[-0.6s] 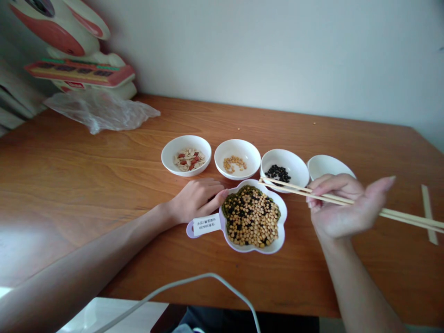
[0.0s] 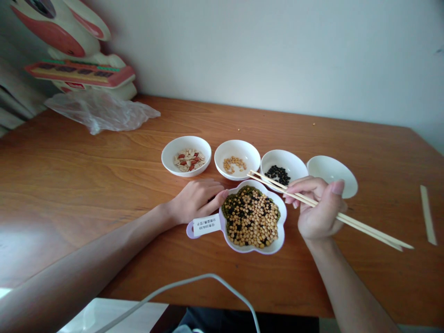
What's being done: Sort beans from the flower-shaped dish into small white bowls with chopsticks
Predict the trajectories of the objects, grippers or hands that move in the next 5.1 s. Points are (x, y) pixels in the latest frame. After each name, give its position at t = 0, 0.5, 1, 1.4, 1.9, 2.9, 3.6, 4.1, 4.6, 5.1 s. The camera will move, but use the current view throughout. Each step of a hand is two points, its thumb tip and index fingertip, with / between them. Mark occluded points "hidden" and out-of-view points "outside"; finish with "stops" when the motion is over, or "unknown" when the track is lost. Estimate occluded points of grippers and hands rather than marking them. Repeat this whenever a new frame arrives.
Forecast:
pair of wooden chopsticks: (327, 211) (325, 212) (321, 217) (323, 218) (323, 217) (325, 218) (327, 218) (334, 211) (318, 206) (313, 207)
left hand: (229, 194)/(217, 206) (229, 194)/(217, 206) (227, 192)/(215, 207) (215, 244)/(208, 223) (211, 223)/(223, 205) (227, 246)/(226, 201) (219, 236)/(207, 207) stops
right hand: (341, 182)/(289, 195) (324, 184)/(285, 197) (318, 189)/(283, 199) (316, 190)/(283, 200) (314, 192)/(283, 202) (320, 192)/(286, 202) (316, 192)/(284, 209) (331, 182)/(291, 208) (328, 177)/(287, 214) (326, 180)/(282, 216)

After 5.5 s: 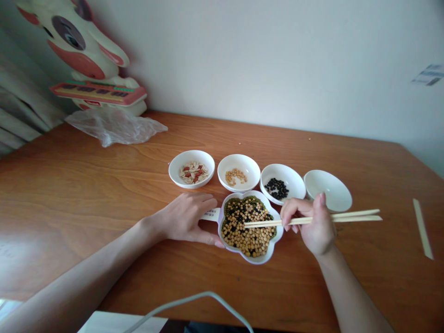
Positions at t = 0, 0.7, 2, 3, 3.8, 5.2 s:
pair of wooden chopsticks: (313, 220) (325, 217) (309, 217) (312, 212) (308, 216) (313, 241)
purple flower-shaped dish with handle: (249, 228) (249, 227) (238, 258) (223, 265) (224, 256) (242, 239)
left hand: (222, 248)/(209, 220) (222, 234)/(210, 220) (222, 223)/(230, 210) (221, 224)/(231, 223) (216, 222)/(206, 221) (227, 211)/(218, 207)
right hand: (320, 195)/(285, 228) (348, 191)/(297, 219) (312, 190)/(288, 218) (315, 189)/(293, 210) (302, 196)/(283, 213) (295, 216)/(280, 217)

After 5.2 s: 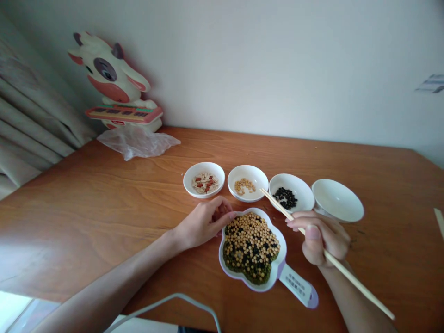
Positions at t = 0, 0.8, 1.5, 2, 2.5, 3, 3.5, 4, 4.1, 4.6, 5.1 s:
pair of wooden chopsticks: (325, 252) (325, 246) (329, 257) (329, 249) (335, 245) (356, 237) (352, 235) (333, 247) (332, 248) (326, 243) (323, 248)
purple flower-shaped dish with handle: (253, 249) (253, 239) (255, 239) (257, 238) (256, 238) (259, 237) stops
left hand: (238, 220)/(229, 216) (232, 264)/(230, 225) (232, 268)/(217, 239) (234, 261)/(217, 240) (233, 258)/(218, 240) (238, 262)/(220, 241) (240, 261)/(222, 242) stops
right hand: (306, 227)/(291, 227) (313, 224)/(295, 215) (322, 243)/(290, 241) (321, 229)/(291, 236) (328, 222)/(297, 232) (345, 212)/(308, 224) (354, 217)/(308, 226) (319, 230)/(289, 236) (315, 230)/(287, 236) (312, 228)/(282, 232) (308, 235)/(281, 233)

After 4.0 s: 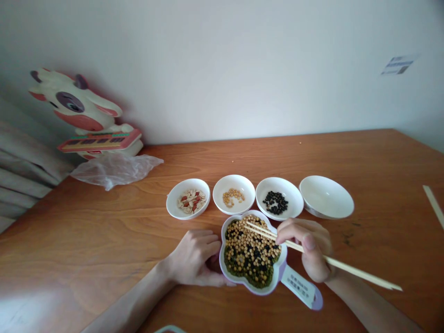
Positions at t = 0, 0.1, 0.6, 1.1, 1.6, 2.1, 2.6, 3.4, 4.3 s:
pair of wooden chopsticks: (322, 256) (321, 257) (315, 252) (312, 259) (313, 263) (314, 266) (313, 267) (320, 262) (314, 253)
right hand: (305, 240)/(279, 248) (301, 240)/(277, 248) (299, 237)/(272, 244) (294, 247)/(270, 247) (299, 257)/(270, 249) (297, 260)/(270, 251) (291, 256)/(271, 251) (314, 250)/(278, 251) (311, 237)/(277, 248)

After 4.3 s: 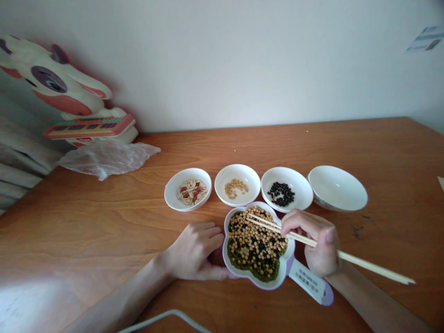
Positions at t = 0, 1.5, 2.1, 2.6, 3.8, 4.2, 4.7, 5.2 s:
pair of wooden chopsticks: (330, 250) (328, 234) (328, 220) (327, 212) (324, 248) (326, 252) (350, 246) (338, 233)
left hand: (238, 274)/(220, 256) (238, 276)/(219, 256) (237, 276)/(220, 255) (237, 277)/(219, 255) (238, 277)/(219, 256) (240, 277)/(219, 255) (232, 287)/(224, 229) (233, 289)/(232, 210)
right hand: (328, 232)/(285, 242) (329, 210)/(285, 224) (324, 193)/(291, 219) (312, 191)/(292, 214) (294, 225)/(280, 240) (295, 224)/(278, 241) (327, 211)/(292, 235) (333, 199)/(294, 231)

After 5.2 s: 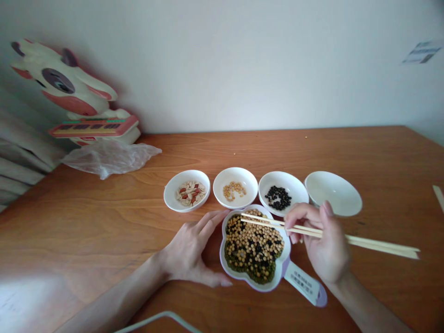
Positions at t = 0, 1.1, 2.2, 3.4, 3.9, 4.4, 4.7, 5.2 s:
pair of wooden chopsticks: (330, 237) (334, 259) (333, 252) (320, 266) (327, 255) (318, 208) (325, 208) (319, 221)
left hand: (228, 291)/(230, 213) (229, 276)/(231, 212) stops
right hand: (325, 204)/(288, 234) (319, 233)/(285, 243) (327, 226)/(285, 242) (299, 248)/(274, 252) (309, 230)/(278, 246) (305, 207)/(303, 211) (318, 191)/(312, 215) (304, 205)/(282, 224)

